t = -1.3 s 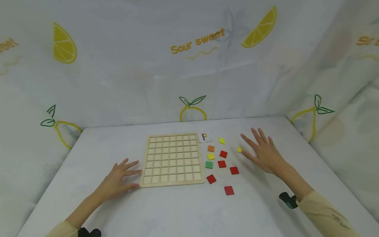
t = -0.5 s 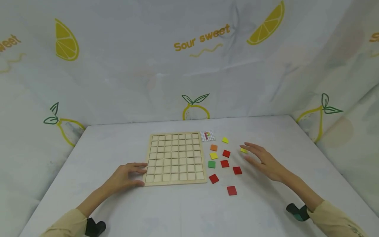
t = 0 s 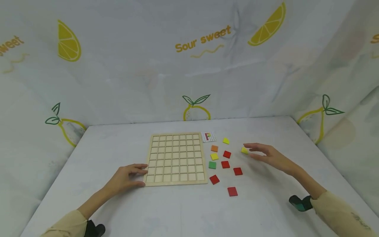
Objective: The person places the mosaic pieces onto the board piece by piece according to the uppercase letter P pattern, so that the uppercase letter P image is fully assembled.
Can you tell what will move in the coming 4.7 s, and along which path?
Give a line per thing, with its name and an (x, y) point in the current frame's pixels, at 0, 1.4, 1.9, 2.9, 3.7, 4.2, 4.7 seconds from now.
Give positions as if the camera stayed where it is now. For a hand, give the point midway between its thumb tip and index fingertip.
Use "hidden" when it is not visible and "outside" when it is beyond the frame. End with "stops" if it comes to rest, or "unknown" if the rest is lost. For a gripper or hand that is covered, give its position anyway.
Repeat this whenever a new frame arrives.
yellow mosaic tile: (245, 151) (245, 151) (243, 150) (244, 150) (243, 153) (244, 154) (233, 147)
right hand: (252, 151) (247, 151) (247, 152) (249, 150) (247, 153) (249, 156) (238, 148)

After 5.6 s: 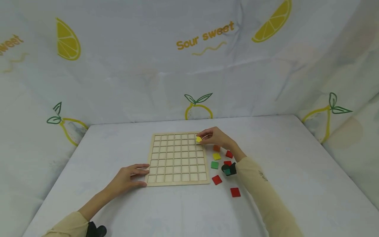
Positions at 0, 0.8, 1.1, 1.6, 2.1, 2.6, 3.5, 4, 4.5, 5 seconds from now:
yellow mosaic tile: (198, 140) (186, 140) stops
right hand: (203, 140) (190, 141) (191, 142) (189, 143) (190, 142) (207, 135) (224, 142) (222, 145) stops

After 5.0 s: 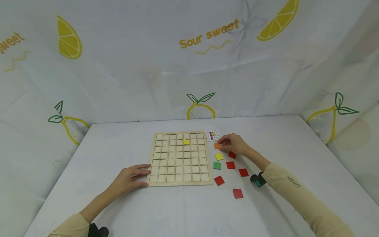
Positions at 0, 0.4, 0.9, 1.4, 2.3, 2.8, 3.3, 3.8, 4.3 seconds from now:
orange square tile: (217, 145) (219, 144) (213, 141) (201, 141) (183, 139) (180, 141) stops
right hand: (224, 146) (225, 144) (219, 140) (207, 140) (189, 140) (186, 141) (186, 141) (188, 138) (212, 139)

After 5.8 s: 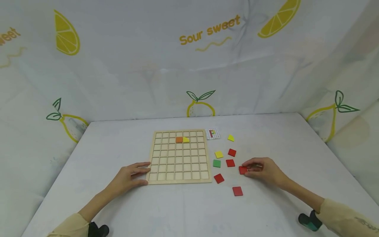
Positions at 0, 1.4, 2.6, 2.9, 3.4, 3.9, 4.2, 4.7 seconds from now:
red square tile: (243, 170) (206, 145) (175, 138) (175, 139) stops
right hand: (249, 170) (211, 145) (180, 137) (179, 139) (179, 139) (181, 137) (199, 137) (229, 148)

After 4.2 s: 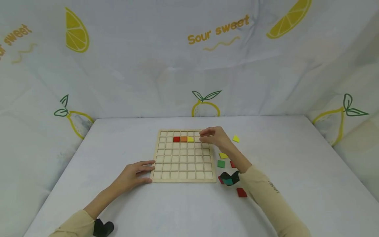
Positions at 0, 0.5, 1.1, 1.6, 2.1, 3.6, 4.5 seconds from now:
red square tile: (233, 165) (233, 165) (233, 165) (235, 164) (236, 164) (241, 161) (229, 155)
right hand: (204, 137) (235, 148) (245, 163) (241, 165) (242, 166) (247, 161) (234, 155)

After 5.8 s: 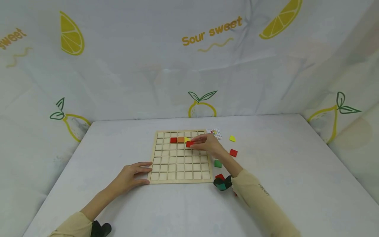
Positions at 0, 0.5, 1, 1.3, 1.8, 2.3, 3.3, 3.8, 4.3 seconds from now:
red square tile: (190, 144) (178, 147) (175, 147) stops
right hand: (195, 145) (184, 148) (181, 147) (180, 146) (180, 146) (180, 146) (211, 141) (230, 142) (242, 144)

